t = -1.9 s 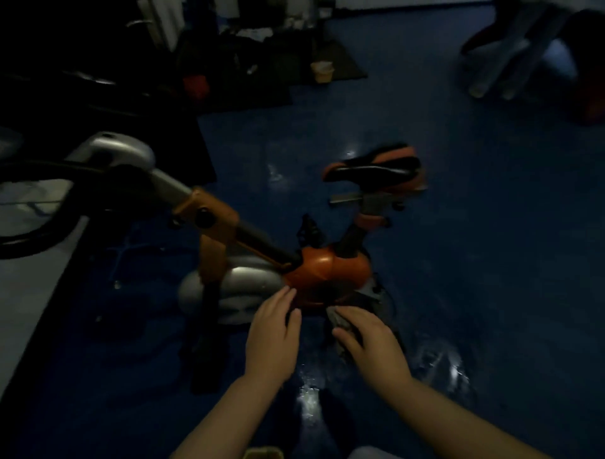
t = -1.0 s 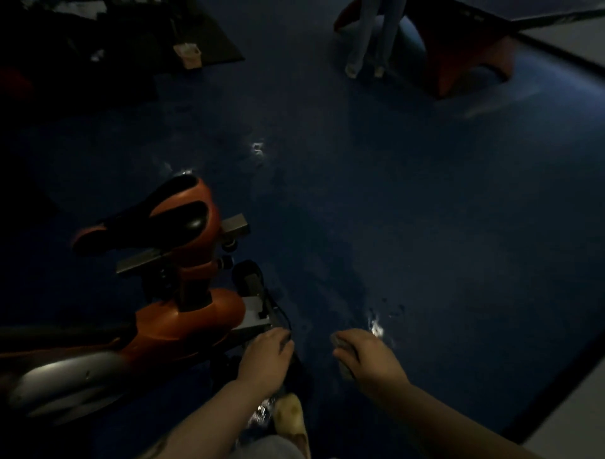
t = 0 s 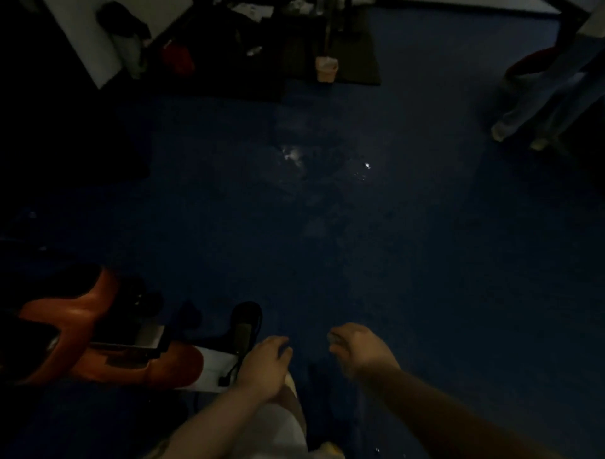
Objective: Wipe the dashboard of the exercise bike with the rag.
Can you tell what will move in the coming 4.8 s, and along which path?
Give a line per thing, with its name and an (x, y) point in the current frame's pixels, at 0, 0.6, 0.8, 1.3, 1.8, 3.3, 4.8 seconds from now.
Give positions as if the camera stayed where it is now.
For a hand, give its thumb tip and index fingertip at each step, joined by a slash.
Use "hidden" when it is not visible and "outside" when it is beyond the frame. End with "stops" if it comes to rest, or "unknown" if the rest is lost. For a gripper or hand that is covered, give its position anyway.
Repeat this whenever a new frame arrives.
gray cleaning rag: (336, 344) (282, 217) (262, 190) (227, 149) (143, 140) outside outside
left hand: (289, 346)/(287, 334) (248, 227)/(249, 231) (234, 203)/(235, 209) (209, 169)/(204, 174) (133, 169)/(136, 177) outside outside
right hand: (330, 340)/(329, 331) (278, 215)/(275, 212) (259, 187)/(257, 188) (220, 147)/(219, 151) (136, 139)/(134, 145) outside outside

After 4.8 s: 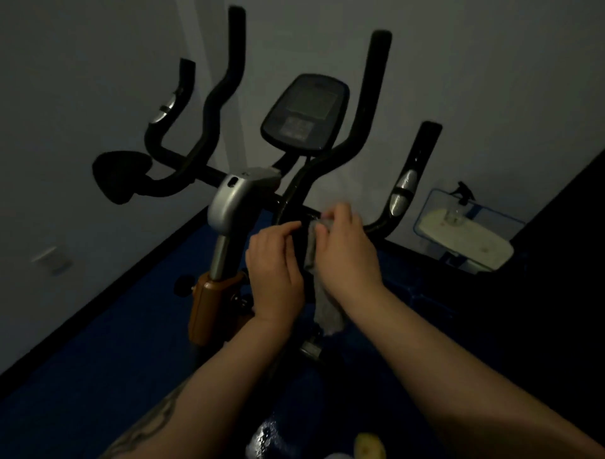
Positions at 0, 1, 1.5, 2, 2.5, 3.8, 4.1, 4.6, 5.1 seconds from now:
gray cleaning rag: (322, 279) (332, 256) (307, 285) (365, 236) (318, 214) (390, 193) (401, 176) (429, 140) (391, 204)
left hand: (288, 238)/(297, 225) (281, 243)/(284, 223) (257, 260)/(280, 244) (290, 224)/(295, 211) (296, 215)/(295, 209) (349, 192)/(357, 188) (355, 197)/(356, 194) (354, 199)/(356, 198) (354, 200)/(356, 203)
right hand: (320, 223)/(323, 219) (318, 230)/(319, 221) (297, 294)/(282, 287) (345, 223)/(338, 216) (309, 209)/(313, 215) (378, 208)/(378, 209) (392, 180)/(388, 183) (411, 116)/(407, 127) (430, 174)/(424, 166)

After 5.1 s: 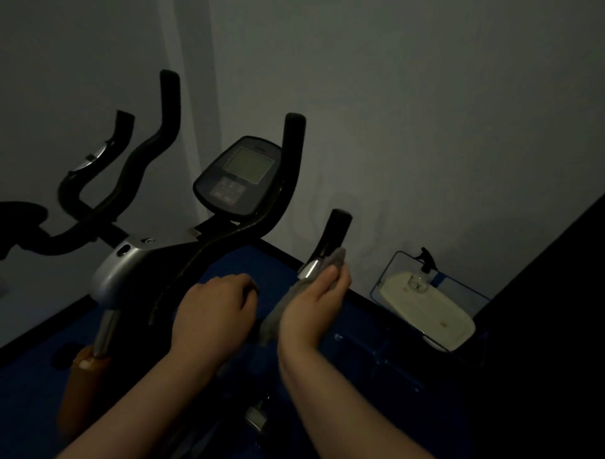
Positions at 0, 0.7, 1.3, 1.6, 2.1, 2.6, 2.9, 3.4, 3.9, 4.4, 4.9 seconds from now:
gray cleaning rag: (295, 293) (261, 315) (196, 296) (213, 298) (150, 301) (178, 276) (206, 270) (232, 228) (220, 241) (240, 232) (272, 210)
left hand: (250, 286)/(258, 287) (174, 303)/(188, 286) (136, 310)/(143, 300) (118, 313)/(125, 305) (119, 314)/(117, 319) (118, 325)/(129, 336) (132, 312)/(132, 310) (181, 248)/(189, 239) (175, 250)/(176, 242) (164, 246)/(167, 239) (220, 199)/(227, 197)
right hand: (336, 265)/(337, 253) (256, 328)/(247, 289) (183, 300)/(194, 286) (207, 279)/(192, 258) (146, 298)/(148, 285) (151, 267)/(154, 251) (190, 259)/(190, 240) (229, 216)/(238, 209) (210, 245)/(206, 227) (242, 227)/(232, 205) (267, 208)/(266, 195)

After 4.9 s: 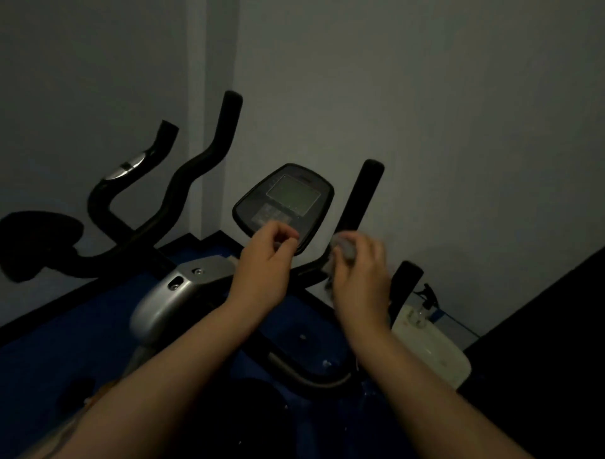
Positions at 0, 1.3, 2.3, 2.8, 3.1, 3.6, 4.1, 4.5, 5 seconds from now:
gray cleaning rag: (340, 254) (356, 229) (351, 179) (284, 274) (260, 290) (257, 295) (224, 298) (206, 303) (215, 302)
left hand: (292, 238)/(302, 238) (305, 248)/(311, 259) (297, 243)/(306, 253) (253, 266)/(265, 265) (217, 300)/(232, 297) (174, 337)/(191, 336) (176, 338)/(190, 337) (179, 337)/(192, 338) (189, 336)/(203, 337)
right hand: (336, 251)/(335, 237) (349, 223)/(345, 215) (365, 200)/(357, 189) (275, 276)/(271, 267) (248, 298)/(242, 285) (258, 280)/(250, 272) (223, 304)/(214, 289) (209, 302)/(203, 293) (212, 298)/(213, 291)

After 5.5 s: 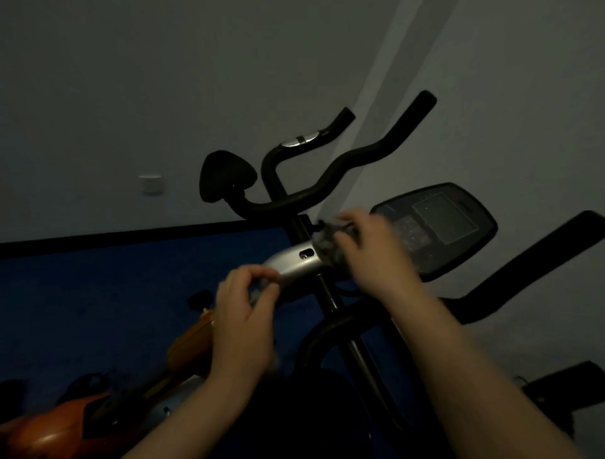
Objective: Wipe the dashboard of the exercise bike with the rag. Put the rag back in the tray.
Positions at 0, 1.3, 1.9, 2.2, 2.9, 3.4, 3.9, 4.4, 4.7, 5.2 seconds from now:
gray cleaning rag: (332, 243) (302, 246) (324, 251) (345, 261) (398, 245) (415, 257) (383, 208) (413, 240) (477, 276) outside
left hand: (276, 282)/(283, 278) (266, 232)/(283, 229) (301, 233)/(318, 233) (323, 232)/(335, 231) (358, 238)/(360, 242) (359, 243)/(357, 245) (352, 233)/(352, 239) (346, 228)/(354, 228) (405, 229)/(419, 229) outside
right hand: (336, 231)/(334, 215) (305, 258)/(299, 220) (328, 241)/(333, 235) (355, 244)/(355, 245) (405, 241)/(417, 209) (418, 257)/(444, 222) (386, 202)/(409, 177) (426, 229)/(440, 207) (497, 266)/(528, 229) outside

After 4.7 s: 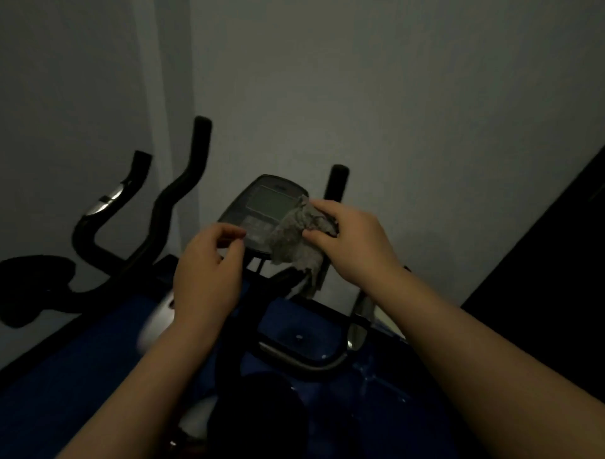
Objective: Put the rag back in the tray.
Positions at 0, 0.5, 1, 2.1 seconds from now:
gray cleaning rag: (299, 241) (551, 427) (495, 441) (429, 325)
left hand: (238, 238)/(247, 232) (520, 401)/(527, 394) (457, 410)/(451, 410) (414, 320)/(412, 323)
right hand: (303, 229)/(307, 195) (544, 418)/(541, 370) (493, 431)/(484, 403) (432, 327)/(430, 317)

